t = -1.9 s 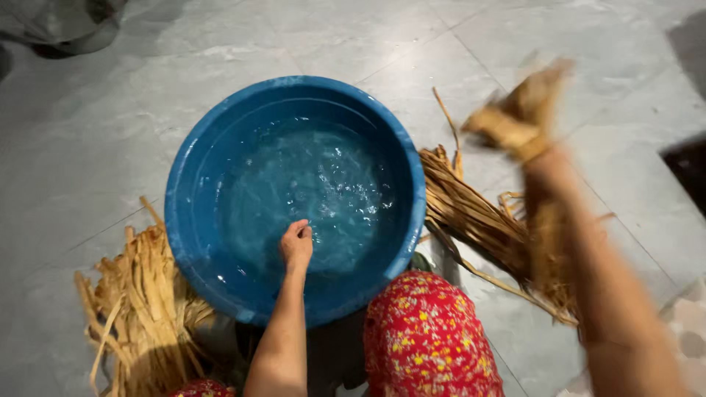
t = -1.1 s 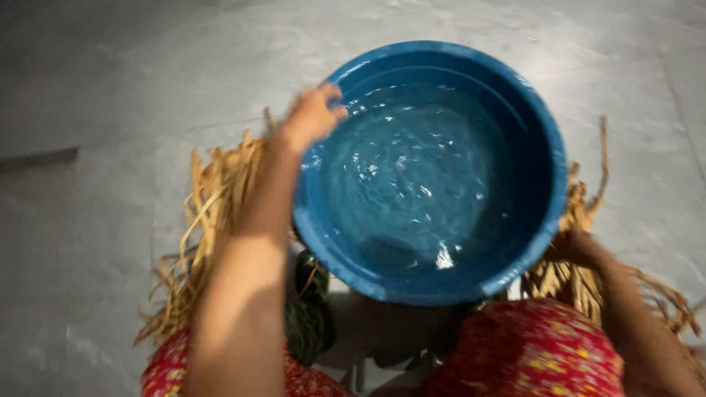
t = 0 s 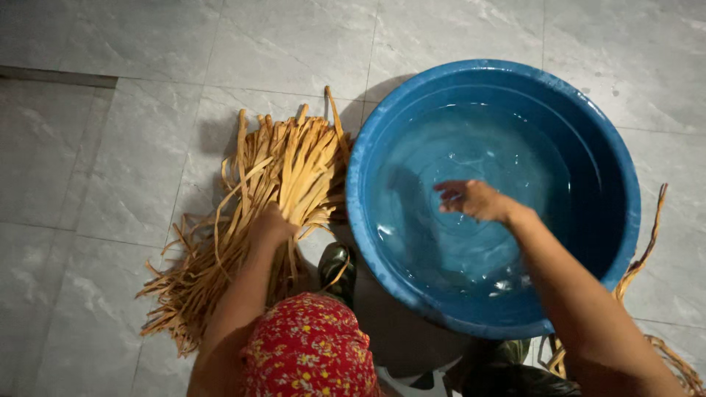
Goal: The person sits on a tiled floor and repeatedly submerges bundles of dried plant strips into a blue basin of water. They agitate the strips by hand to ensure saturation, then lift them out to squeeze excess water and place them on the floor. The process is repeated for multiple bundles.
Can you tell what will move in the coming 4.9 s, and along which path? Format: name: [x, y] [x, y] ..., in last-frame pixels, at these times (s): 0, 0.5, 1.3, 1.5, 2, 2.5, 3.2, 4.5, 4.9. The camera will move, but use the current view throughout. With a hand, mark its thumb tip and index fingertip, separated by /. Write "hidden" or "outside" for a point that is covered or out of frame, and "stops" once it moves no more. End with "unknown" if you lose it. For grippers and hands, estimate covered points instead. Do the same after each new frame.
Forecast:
bundle of dried plant strips: [281, 215] [261, 191] [221, 19] [425, 61] [457, 226] [464, 253] [478, 231] [473, 237] [451, 241]
left hand: [294, 231]/[276, 214] [252, 212]/[249, 201] [236, 37]/outside [431, 71]/[442, 13] [448, 240]/[448, 223] [455, 227]/[442, 237] [479, 191]/[492, 194] [459, 196]/[484, 208] [452, 200]/[472, 202]
right hand: [444, 208]/[436, 189] [457, 209]/[454, 196] [466, 209]/[463, 197] [477, 204]/[474, 195] [499, 215]/[486, 214] [494, 233]/[484, 232] [504, 180]/[494, 177] [493, 193]/[500, 196] [455, 201]/[471, 185]

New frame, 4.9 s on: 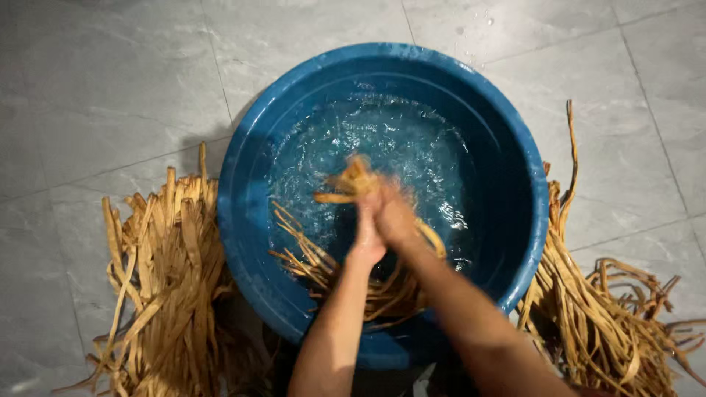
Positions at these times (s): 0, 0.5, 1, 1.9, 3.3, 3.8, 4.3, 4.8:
bundle of dried plant strips: [375, 248] [391, 203] [370, 192] [372, 189] [321, 182] [348, 201] [334, 185] [334, 190]
left hand: [360, 205]/[384, 194] [374, 193]/[379, 187] [358, 198]/[386, 195] [361, 189]/[380, 190] [334, 207]/[342, 205] [352, 208]/[358, 211] [361, 208]/[367, 202] [344, 212]/[347, 210]
right hand: [365, 204]/[375, 178] [399, 206]/[389, 202] [371, 206]/[377, 202] [419, 188]/[431, 182] [326, 258]/[330, 241] [431, 198]/[440, 185] [359, 211]/[363, 219] [361, 214]/[366, 200]

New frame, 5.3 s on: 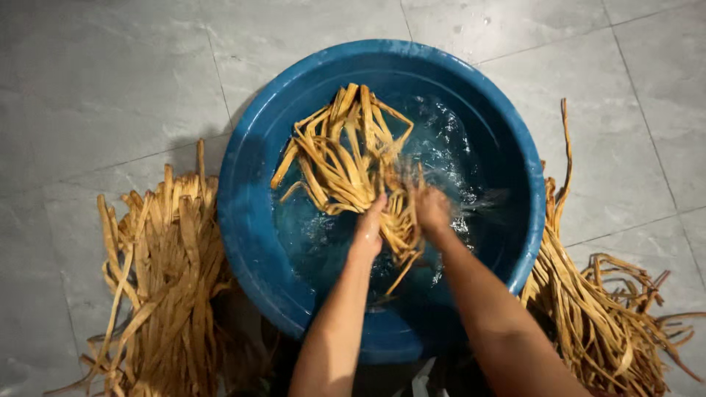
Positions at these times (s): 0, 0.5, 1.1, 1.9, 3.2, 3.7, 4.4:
bundle of dried plant strips: [359, 182] [326, 176] [342, 193] [357, 176] [397, 184] [420, 226] [447, 228]
left hand: [381, 194]/[386, 191] [333, 208]/[341, 189] [346, 200]/[341, 195] [369, 188]/[366, 191] [380, 218]/[404, 218] [312, 192]/[366, 153] [469, 259]/[466, 217]
right hand: [409, 186]/[417, 193] [323, 239]/[335, 216] [438, 177]/[437, 178] [374, 181]/[381, 168] [438, 195]/[434, 189] [483, 282]/[476, 250] [466, 289]/[447, 197]

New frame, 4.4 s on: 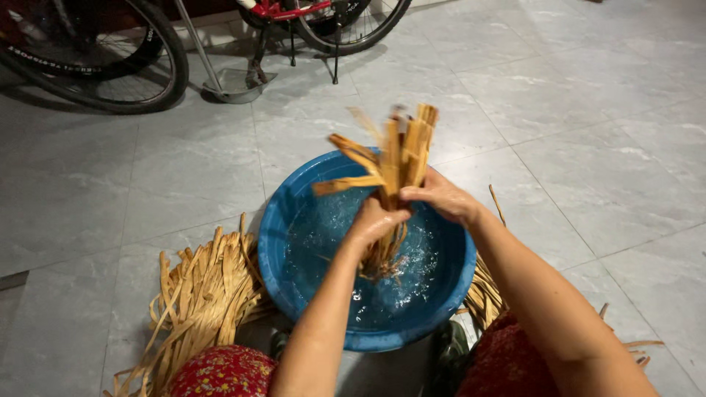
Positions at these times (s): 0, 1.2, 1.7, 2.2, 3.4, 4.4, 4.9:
bundle of dried plant strips: [392, 187] [393, 182] [388, 187] [388, 192] [392, 152] [493, 263] [519, 292]
left hand: [409, 212]/[404, 193] [410, 186]/[406, 168] [407, 183]/[398, 169] [404, 193]/[400, 172] [415, 165]/[405, 143] [386, 247]/[380, 227] [371, 244]/[364, 229]
right hand: [401, 196]/[388, 170] [388, 201]/[385, 165] [395, 201]/[397, 158] [404, 191]/[415, 140] [383, 188]/[376, 177] unknown

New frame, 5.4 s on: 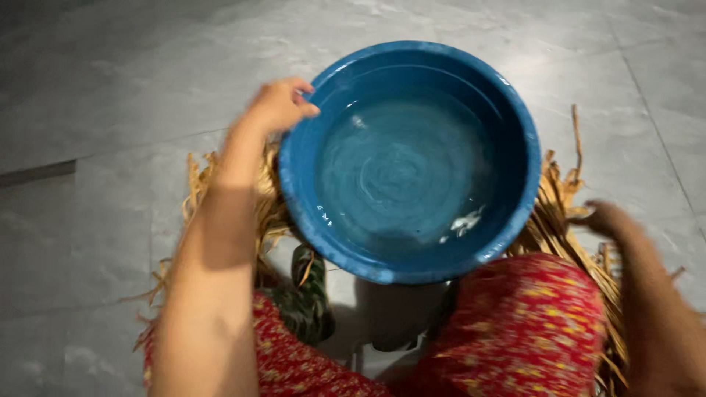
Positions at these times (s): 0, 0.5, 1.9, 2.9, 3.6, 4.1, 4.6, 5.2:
bundle of dried plant strips: hidden [226, 213] [189, 218] [213, 263] [38, 184] [256, 85] [397, 177] [413, 192]
left hand: [312, 113]/[307, 93] [186, 195]/[175, 180] [196, 221]/[187, 212] [222, 267]/[220, 269] [48, 178]/[45, 179] [274, 69]/[267, 71] [401, 219]/[373, 189] [403, 201]/[405, 205]
right hand: [560, 223]/[580, 198] [489, 116]/[485, 88] [475, 156]/[468, 134] [476, 162]/[471, 143] [484, 162]/[479, 139] [486, 166]/[479, 145] [450, 179]/[460, 176] [421, 208]/[429, 203]

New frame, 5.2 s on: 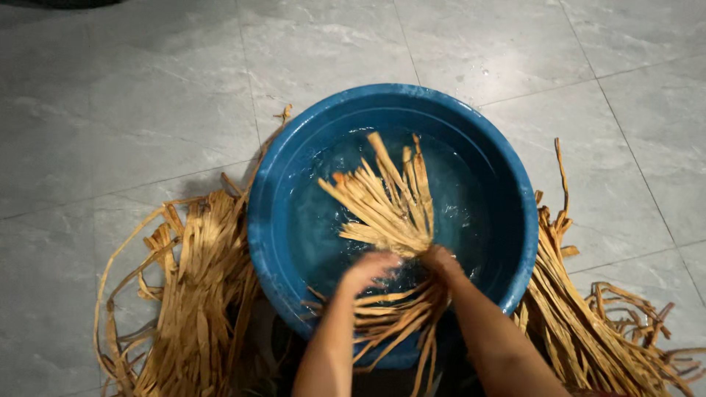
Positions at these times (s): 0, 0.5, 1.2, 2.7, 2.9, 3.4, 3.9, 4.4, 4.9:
bundle of dried plant strips: [403, 237] [394, 235] [375, 219] [371, 225] [389, 230] [370, 221] [367, 208] [388, 219] [349, 214]
left hand: [395, 263]/[396, 261] [362, 216]/[358, 213] [363, 206]/[374, 201] [338, 193]/[358, 187] [350, 188]/[366, 185] [368, 225]/[382, 218] [358, 218]/[378, 208] [383, 225]/[390, 230] [368, 204]/[371, 206]
right hand: [413, 262]/[422, 252] [422, 244]/[418, 240] [373, 199]/[378, 201] [344, 212]/[350, 184] [398, 185]/[399, 173] [371, 217]/[383, 209] [367, 217]/[381, 198] [438, 209]/[430, 210] [407, 216]/[400, 218]

